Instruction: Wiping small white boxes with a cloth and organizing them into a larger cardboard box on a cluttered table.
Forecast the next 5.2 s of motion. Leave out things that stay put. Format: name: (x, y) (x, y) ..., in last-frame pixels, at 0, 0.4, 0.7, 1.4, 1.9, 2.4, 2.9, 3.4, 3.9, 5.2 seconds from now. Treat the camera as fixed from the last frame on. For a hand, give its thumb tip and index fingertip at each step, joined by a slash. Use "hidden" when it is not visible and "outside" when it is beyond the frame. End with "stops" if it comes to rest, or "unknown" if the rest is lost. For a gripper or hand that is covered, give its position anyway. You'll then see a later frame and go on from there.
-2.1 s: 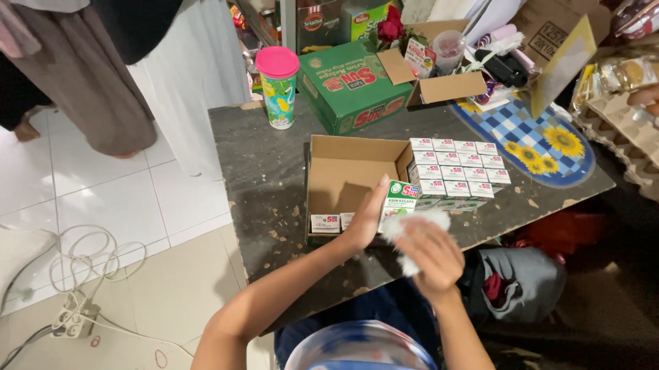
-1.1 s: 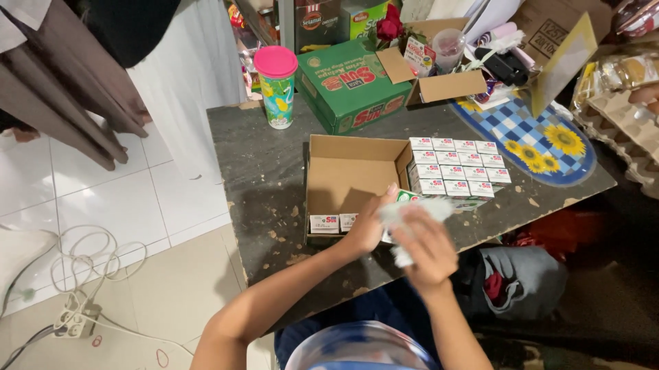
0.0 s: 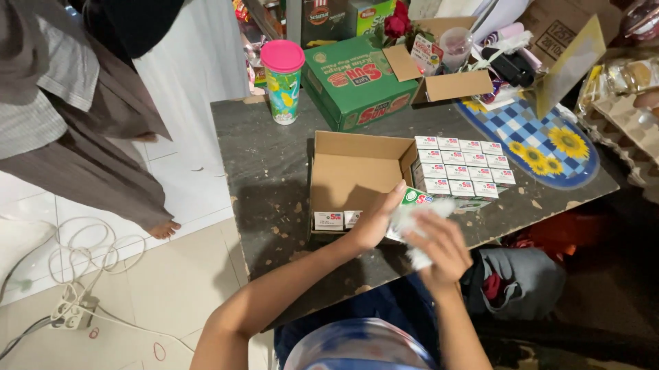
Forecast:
small green and white carton: (408, 212) (409, 213) (409, 215) (407, 226) (405, 226) (404, 217) (406, 211) (406, 213) (404, 219) (406, 222)
white cloth: (420, 226) (412, 232) (406, 232) (431, 217) (420, 219) (415, 226) (404, 238) (411, 235) (426, 221) (428, 218)
left hand: (417, 181)/(413, 188) (404, 190)/(413, 205) (405, 211)/(403, 209) (415, 201)/(414, 213) (409, 195)/(415, 205) (401, 191)/(408, 210) (414, 183)/(422, 211) (412, 189)/(420, 199) (414, 187)/(418, 201) (407, 189)/(416, 200)
right hand: (410, 235)/(404, 237) (404, 235)/(399, 238) (395, 241)/(389, 242) (423, 222)/(414, 222) (411, 233)/(400, 225) (408, 240)/(396, 234) (392, 259)/(381, 255) (407, 249)/(396, 247) (416, 229)/(407, 229) (419, 225)/(408, 227)

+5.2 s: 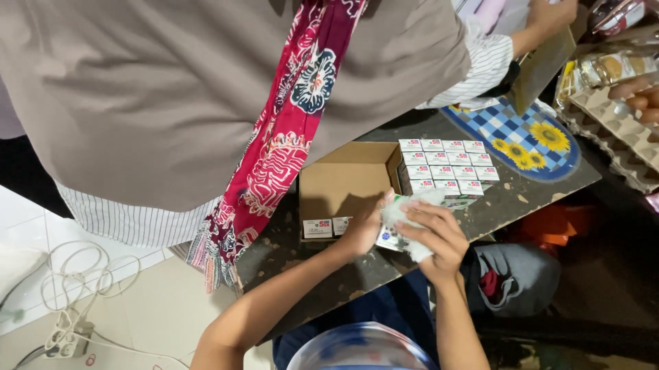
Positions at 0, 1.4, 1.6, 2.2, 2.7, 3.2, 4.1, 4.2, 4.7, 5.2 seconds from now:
white cloth: (413, 219) (395, 239) (416, 219) (394, 242) (415, 233) (418, 218) (404, 223) (392, 239) (396, 242) (397, 241)
left hand: (395, 191)/(405, 202) (396, 195)/(400, 214) (399, 194)/(404, 198) (390, 188)/(401, 209) (408, 187)/(418, 199) (402, 190)/(411, 202) (391, 188)/(399, 205) (397, 186)/(404, 211) (393, 182)/(407, 206) (386, 185)/(408, 211)
right hand: (404, 227)/(394, 228) (383, 256)/(376, 258) (408, 228)/(400, 228) (383, 258)/(378, 261) (404, 243)/(398, 245) (409, 229)/(404, 230) (391, 233)/(387, 236) (377, 253)/(373, 256) (389, 251)/(380, 254) (397, 261)/(385, 253)

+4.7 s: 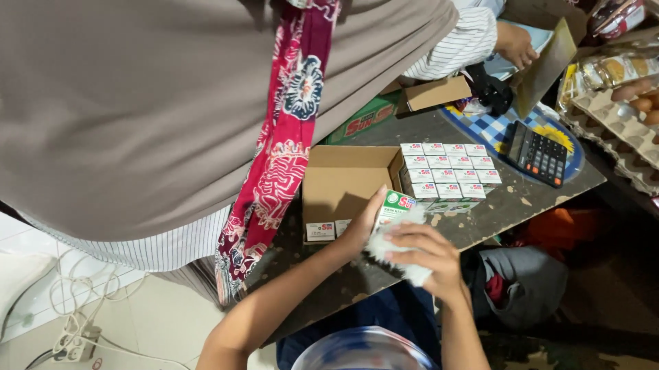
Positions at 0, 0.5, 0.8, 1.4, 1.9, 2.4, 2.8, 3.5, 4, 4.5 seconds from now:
small green and white carton: (392, 216) (394, 216) (396, 217) (395, 219) (396, 228) (395, 230) (396, 229) (391, 216) (393, 216) (393, 223)
white cloth: (397, 245) (398, 244) (394, 244) (416, 226) (417, 219) (412, 221) (414, 219) (394, 246) (404, 238) (416, 227)
left hand: (395, 185)/(409, 210) (388, 189)/(409, 214) (390, 195)/(398, 214) (393, 191)/(409, 206) (395, 196)/(410, 206) (393, 209)/(403, 199) (398, 204)/(410, 210) (392, 187)/(407, 210) (395, 189)/(413, 207) (402, 190)/(411, 197)
right hand: (390, 253)/(382, 257) (399, 263)/(387, 255) (384, 257)/(377, 261) (400, 239)/(396, 239) (404, 228)/(399, 227) (399, 239)/(394, 233) (404, 232)/(394, 230) (388, 263)/(379, 265) (399, 251)/(390, 249) (403, 237)/(394, 235)

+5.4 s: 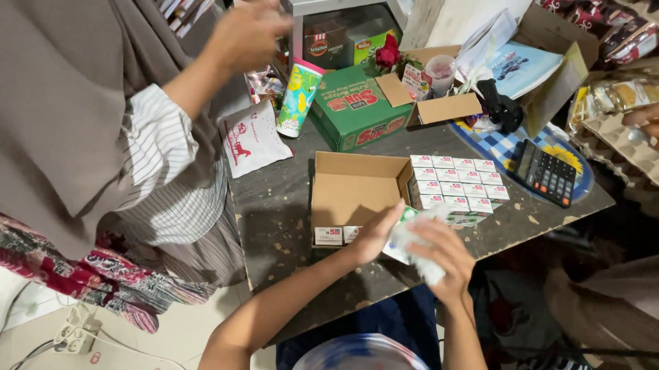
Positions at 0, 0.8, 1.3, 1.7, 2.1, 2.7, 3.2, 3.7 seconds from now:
white cloth: (422, 241) (403, 256) (404, 252) (400, 251) (396, 249) (414, 245) (423, 235) (428, 230)
left hand: (403, 201)/(411, 239) (399, 197)/(414, 227) (397, 197)/(411, 224) (394, 190)/(405, 219) (390, 192)/(398, 220) (401, 192)/(416, 214) (400, 196)/(416, 218) (416, 205)/(418, 211)
right hand: (410, 261)/(405, 246) (400, 284)/(389, 270) (397, 278)/(391, 263) (394, 271)/(379, 268) (384, 268)/(375, 266) (408, 256)/(403, 259) (418, 246)/(412, 249) (418, 241)/(410, 243)

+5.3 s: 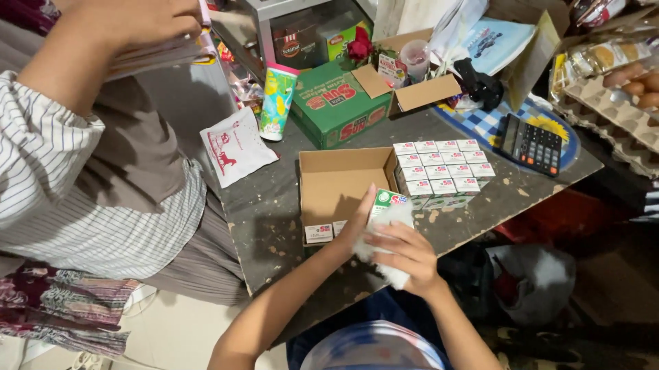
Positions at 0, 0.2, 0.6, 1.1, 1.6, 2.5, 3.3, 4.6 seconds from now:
small green and white carton: (388, 212) (389, 226) (383, 210) (388, 221) stops
white cloth: (384, 243) (404, 216) (430, 225) (409, 228) (403, 238) (391, 236) (392, 228) (390, 230)
left hand: (377, 186)/(398, 213) (394, 194)/(394, 219) (397, 199)/(390, 200) (400, 230)/(397, 202) (403, 238)/(394, 210) (397, 237)/(398, 209) (395, 236)/(396, 206) (401, 236)/(397, 208)
right hand: (376, 259)/(370, 255) (394, 227)/(389, 227) (422, 230)/(421, 232) (401, 232)/(394, 233) (400, 254)/(394, 252) (383, 245)/(377, 247) (391, 233)/(382, 234) (386, 239)/(381, 240)

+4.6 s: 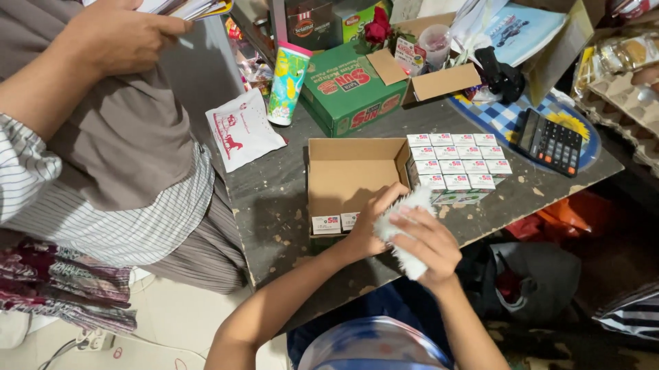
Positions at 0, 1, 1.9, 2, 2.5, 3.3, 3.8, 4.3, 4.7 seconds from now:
right hand: (400, 239)/(394, 238) (409, 238)/(398, 236) (404, 241)/(393, 241) (410, 241)/(397, 240) (413, 229)/(401, 229) (405, 239)/(395, 238) (407, 230)/(399, 228) (401, 242)/(394, 238) (411, 230)/(401, 228)

